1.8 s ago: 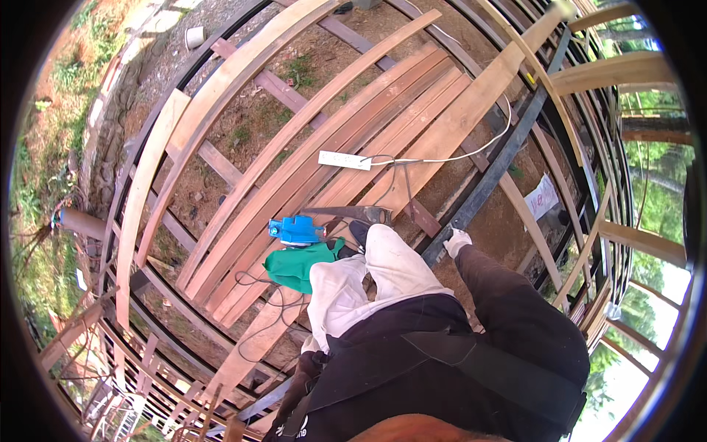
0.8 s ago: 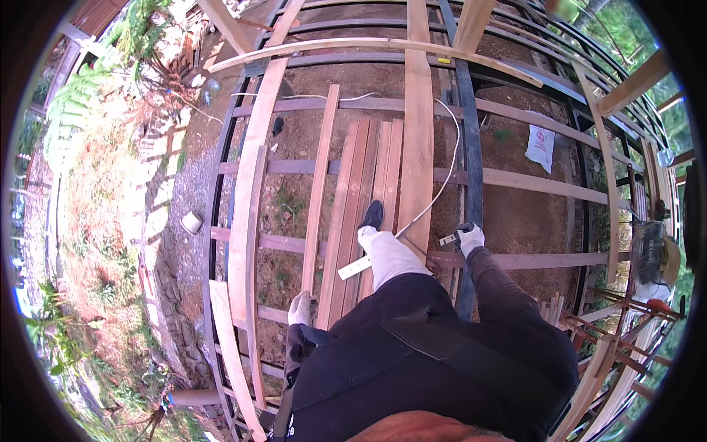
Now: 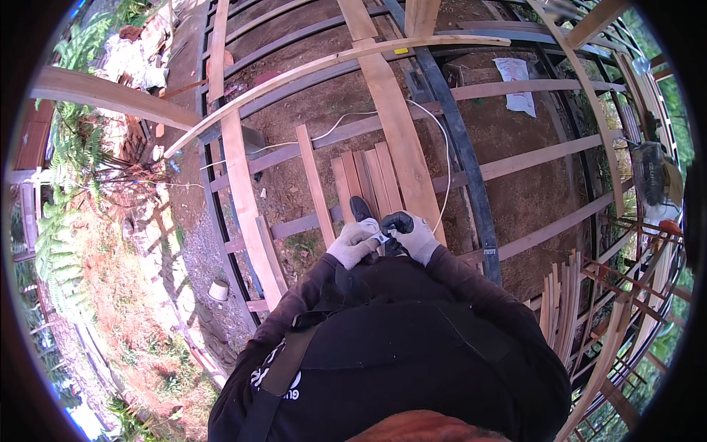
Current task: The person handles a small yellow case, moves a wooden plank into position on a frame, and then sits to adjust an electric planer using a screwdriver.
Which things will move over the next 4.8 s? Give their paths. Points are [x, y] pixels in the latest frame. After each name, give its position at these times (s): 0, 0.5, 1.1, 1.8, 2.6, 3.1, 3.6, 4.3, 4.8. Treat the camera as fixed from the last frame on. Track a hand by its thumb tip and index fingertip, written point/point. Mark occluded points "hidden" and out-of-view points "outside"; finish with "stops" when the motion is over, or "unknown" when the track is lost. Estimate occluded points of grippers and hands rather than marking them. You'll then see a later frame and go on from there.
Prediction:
small yellow plastic case: [401, 51] [401, 51] hidden hidden [400, 44] [416, 58] [425, 16] [462, 25] [500, 61]
grey metal planer blade holder: [379, 238] [363, 176] [442, 101] [405, 60] [386, 60] [395, 74] [420, 32] hidden hidden
left hand: [377, 243]/[381, 241] [356, 178]/[360, 176] [358, 69]/[355, 73] [390, 61]/[386, 62] [399, 50]/[398, 44] [408, 58]/[410, 59] [422, 19]/[428, 28] [474, 32]/[468, 44] [510, 69]/[500, 78]
right hand: [389, 233]/[385, 224] [375, 183]/[374, 180] [442, 104]/[441, 103] [410, 65]/[407, 66] [387, 60]/[384, 60] [395, 72]/[391, 74] [420, 35]/[425, 36] [449, 21]/[451, 33] [483, 57]/[487, 67]

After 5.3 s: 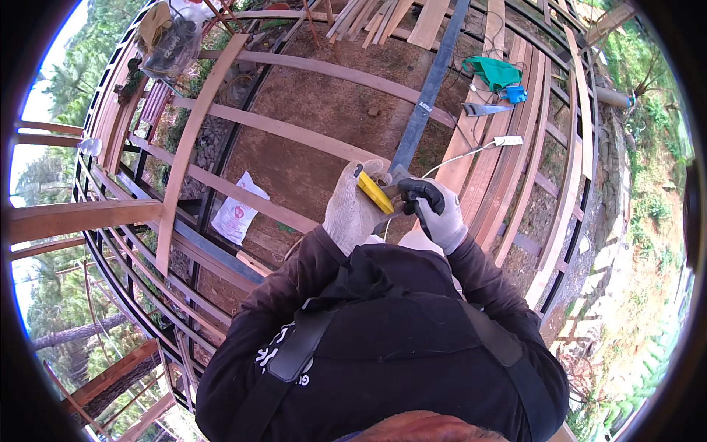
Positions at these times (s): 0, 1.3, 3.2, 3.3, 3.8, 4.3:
small yellow plastic case: [374, 192] [410, 10] outside outside outside outside
left hand: [350, 164]/[377, 167] outside/[421, 6] outside [446, 4]/outside [424, 10]/[426, 7] [424, 11]/[419, 8]
right hand: [414, 202]/[407, 184] [413, 17]/[420, 19] [455, 3]/[454, 13] outside/[448, 11] outside/[432, 5] outside/[429, 8]

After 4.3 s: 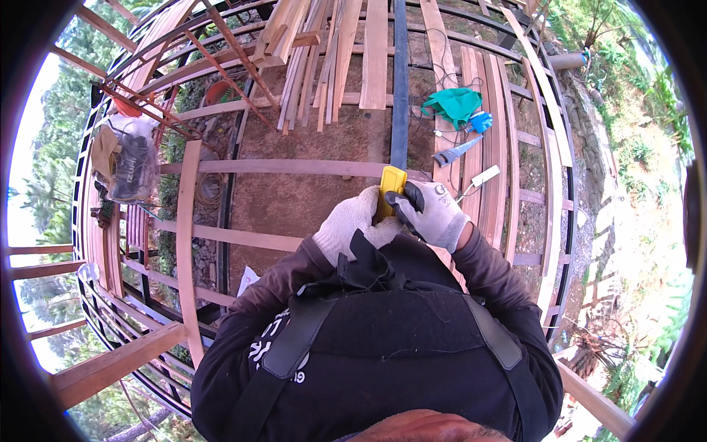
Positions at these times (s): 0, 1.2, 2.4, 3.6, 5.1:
small yellow plastic case: [390, 191] [377, 194] [376, 175] [376, 178] [412, 151]
left hand: [397, 222]/[386, 197] [357, 176]/[384, 176] [368, 179]/[385, 167] [360, 160]/[378, 157] [407, 169]/[416, 150]
right hand: [394, 201]/[400, 204] [391, 204]/[401, 197] [405, 182]/[402, 149] [398, 187]/[393, 159] [387, 172]/[385, 159]

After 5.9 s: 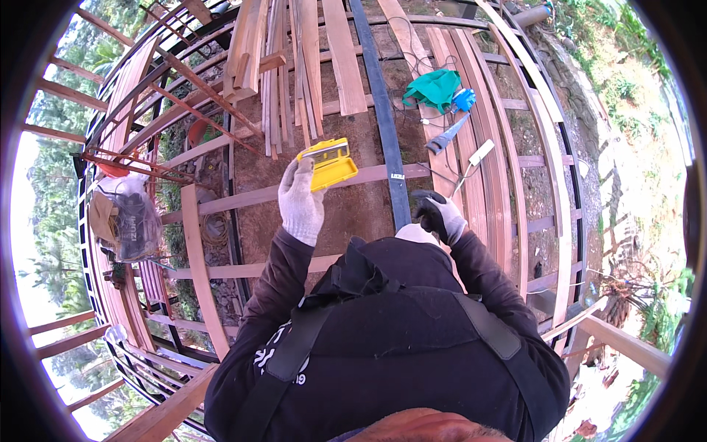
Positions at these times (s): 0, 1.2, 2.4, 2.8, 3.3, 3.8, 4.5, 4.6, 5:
small yellow plastic case: [328, 165] [321, 53] outside outside [416, 1] [418, 43] [429, 50] stops
grey metal planer blade holder: hidden hidden [454, 35] [440, 0] [399, 68] [383, 121] [396, 133] stops
shiny slotted metal planer blade: [397, 176] [397, 176] [397, 176] [397, 176] [397, 176] [397, 176] [397, 176] [397, 176] [412, 159]
left hand: [305, 162]/[310, 153] [307, 45]/[312, 46] outside outside outside/[423, 2] [423, 38]/[424, 41] [432, 44]/[434, 48] stops
right hand: [424, 200]/[416, 199] [433, 94]/[430, 94] [460, 49]/[461, 53] [442, 18]/[448, 23] [395, 83]/[400, 87] [380, 134]/[381, 136] [395, 170]/[397, 179] [399, 180]/[399, 191] [404, 184]/[404, 197]

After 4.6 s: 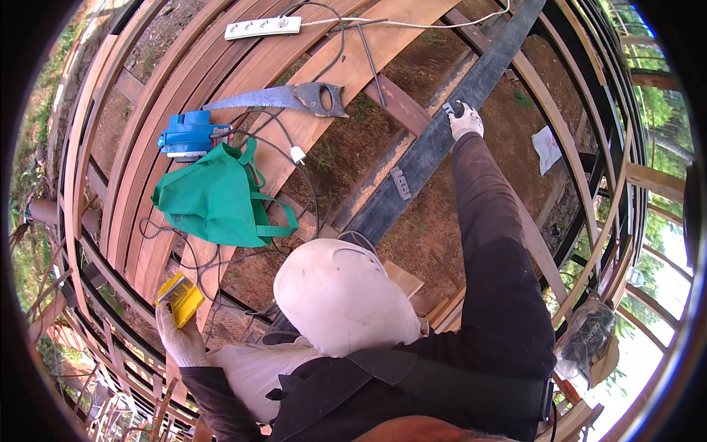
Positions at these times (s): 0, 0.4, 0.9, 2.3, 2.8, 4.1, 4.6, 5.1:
small yellow plastic case: [180, 298] [189, 294] [178, 294] [165, 354] [170, 346] [166, 325] [175, 336] [215, 201]
shiny slotted metal planer blade: [449, 110] [434, 101] [401, 81] [192, 370] hidden hidden hidden [277, 240]
left hand: [161, 309]/[163, 295] [165, 310]/[167, 293] [169, 291]/[171, 275] [145, 366]/[145, 354] [148, 369]/[136, 343] [163, 355]/[146, 328] [174, 347]/[171, 330] [168, 337]/[159, 311]
right hand: [448, 115]/[460, 104] [440, 105]/[455, 93] [430, 71]/[425, 50] [179, 343]/[158, 356] [173, 328]/[153, 328] [186, 328]/[151, 321] [193, 336]/[167, 334] [239, 213]/[223, 184]

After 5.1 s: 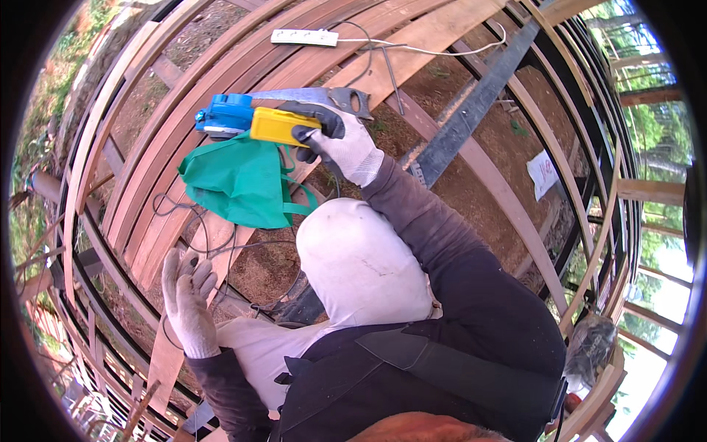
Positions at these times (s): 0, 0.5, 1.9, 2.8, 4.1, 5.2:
small yellow plastic case: [284, 127] [443, 152] hidden [423, 144] [423, 144] hidden
long narrow wooden plank: [138, 69] [138, 69] [138, 69] [138, 69] [138, 69] [132, 100]
left hand: [179, 276]/[175, 251] [172, 266]/[176, 255] [212, 297]/[214, 290] [153, 264]/[155, 267] [141, 167]/[137, 153] [134, 162]/[129, 158]
right hand: [304, 139]/[293, 117] [445, 158]/[451, 151] [204, 147]/[191, 136] [196, 167]/[199, 143] [196, 175]/[210, 171] [131, 110]/[124, 102]

